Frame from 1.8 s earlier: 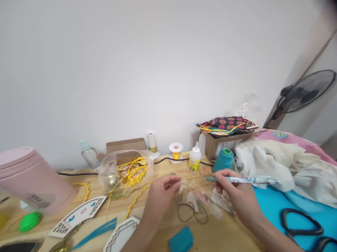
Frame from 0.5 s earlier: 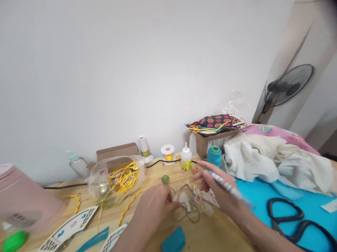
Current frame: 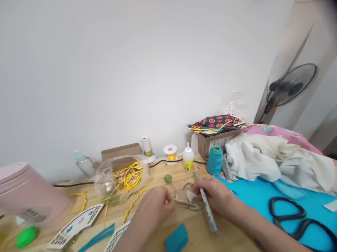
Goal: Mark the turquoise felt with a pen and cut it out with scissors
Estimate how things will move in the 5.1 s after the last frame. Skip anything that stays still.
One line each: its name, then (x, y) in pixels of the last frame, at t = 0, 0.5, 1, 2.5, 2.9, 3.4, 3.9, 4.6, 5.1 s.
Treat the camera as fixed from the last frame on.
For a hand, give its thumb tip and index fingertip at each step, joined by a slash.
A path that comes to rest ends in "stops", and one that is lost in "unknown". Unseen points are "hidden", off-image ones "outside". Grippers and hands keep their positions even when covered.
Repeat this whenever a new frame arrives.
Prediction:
blue patterned pen: (205, 202) (210, 206) (205, 204) hidden (239, 196) (227, 199) (227, 203) (230, 202) (213, 214)
green cord with bead: (182, 195) (184, 199) (172, 179) (176, 180) stops
bunch of white fabric scraps: (194, 198) (194, 198) (194, 198) hidden (209, 199) (203, 201) (201, 208) (203, 209) (197, 212)
left hand: (167, 202)/(170, 206) (187, 182)/(187, 189) (156, 154)/(161, 156) (167, 167)/(166, 170) (175, 214)/(179, 203) (192, 200)/(185, 185) (183, 190)/(185, 180) (187, 205)/(187, 191) (166, 202)/(169, 205)
right hand: (204, 195)/(195, 197) (190, 192)/(187, 183) (187, 190)/(187, 186) unknown

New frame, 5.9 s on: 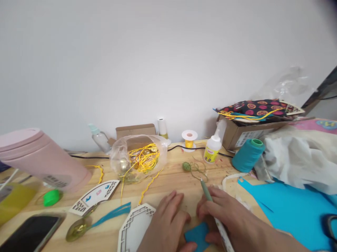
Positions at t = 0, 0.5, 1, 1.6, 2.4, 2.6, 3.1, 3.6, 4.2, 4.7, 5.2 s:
blue patterned pen: (216, 217) (240, 203) (241, 205) (242, 212) (240, 212) (239, 211) (247, 214) (242, 211) (244, 214) (263, 191) (264, 164)
small turquoise felt piece: (197, 237) (201, 233) (201, 234) (202, 233) (201, 234) (201, 234) (198, 233) (198, 232) (198, 228) (196, 228) (208, 235)
left hand: (192, 243)/(187, 223) (190, 234)/(195, 223) (199, 245)/(198, 225) (202, 246)/(199, 227) (195, 242)/(199, 224) (193, 241)/(198, 223) (197, 244)/(197, 223) (190, 241)/(195, 220) (194, 229)/(195, 234) (182, 224)/(184, 230) (219, 208)/(222, 201)
right hand: (209, 230)/(204, 223) (211, 216)/(210, 219) (212, 217)/(217, 224) (208, 224)/(214, 229) (209, 227)/(213, 230) (208, 225)/(215, 229) (213, 217)/(214, 222) (207, 222)/(215, 227) (205, 230)/(211, 233) (221, 187)/(229, 201) (233, 166)/(242, 182)

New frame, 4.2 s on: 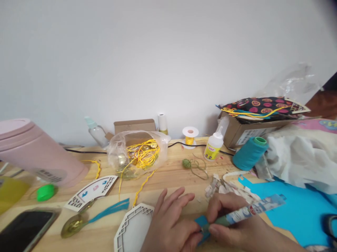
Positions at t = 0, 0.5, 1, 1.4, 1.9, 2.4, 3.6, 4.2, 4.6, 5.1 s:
blue patterned pen: (246, 212) (267, 190) (268, 162) (268, 163) (269, 165) (276, 166) (271, 170) (283, 172) (285, 173) (275, 169)
small turquoise felt piece: (202, 228) (200, 228) (216, 237) (232, 246) stops
bunch of white fabric scraps: (224, 187) (224, 187) (238, 197) (246, 196) (262, 204) (243, 198) (240, 193) (242, 195) (238, 195) (242, 195)
left hand: (194, 226)/(194, 231) (182, 221)/(184, 227) (220, 205)/(223, 199) (219, 178)/(220, 183) (236, 181)/(235, 186) (213, 183)/(217, 183) (220, 176)/(223, 174) (225, 178)/(235, 184) (220, 174)/(223, 182) (235, 174)/(238, 175)
right hand: (206, 228)/(212, 230) (223, 185)/(230, 199) (236, 164)/(244, 180) (238, 159)/(243, 175) (242, 164)/(242, 176) (244, 158)/(247, 174) (235, 165)/(241, 177) (235, 166)/(241, 177) (241, 167)/(246, 178) (239, 165)/(244, 175)

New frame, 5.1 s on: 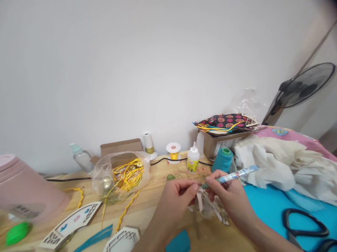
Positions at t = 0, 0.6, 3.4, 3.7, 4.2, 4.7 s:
blue patterned pen: (230, 177) (230, 181) (213, 217) stops
left hand: (203, 185)/(207, 186) (202, 192)/(202, 192) outside outside outside outside
right hand: (205, 177)/(211, 185) (202, 180)/(209, 190) (186, 230)/(194, 239) stops

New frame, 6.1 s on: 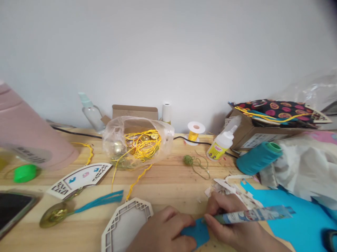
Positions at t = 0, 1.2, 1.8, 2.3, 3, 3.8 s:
blue patterned pen: (250, 216) (250, 215) (251, 220) (250, 221) (249, 223) (248, 207)
left hand: (197, 246)/(192, 247) (197, 251)/(192, 247) (193, 248)/(193, 246) (187, 244)/(192, 231) (184, 240)/(191, 228) (185, 244)/(191, 227)
right hand: (205, 212)/(215, 225) (212, 212)/(218, 225) (207, 217)/(215, 229) (204, 218)/(213, 230) (202, 221)/(211, 230) (210, 215)/(219, 224)

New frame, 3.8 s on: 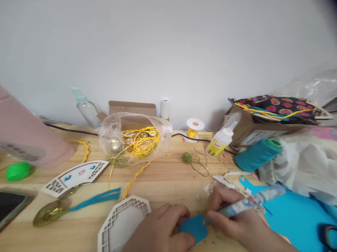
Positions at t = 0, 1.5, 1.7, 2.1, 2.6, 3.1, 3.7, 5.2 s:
blue patterned pen: (246, 204) (247, 215) (251, 207) (261, 229) (252, 228) (250, 227) (250, 224) (250, 224)
left hand: (183, 240)/(189, 223) (181, 248)/(184, 242) (182, 247)/(187, 243) (182, 245)/(187, 243) (182, 241)/(187, 242) stops
right hand: (208, 212)/(217, 220) (207, 221)/(214, 231) (212, 207)/(222, 220) (208, 224)/(218, 233) (205, 229)/(212, 237) (204, 228)/(213, 237) (206, 227)/(214, 235) (209, 231)/(213, 238)

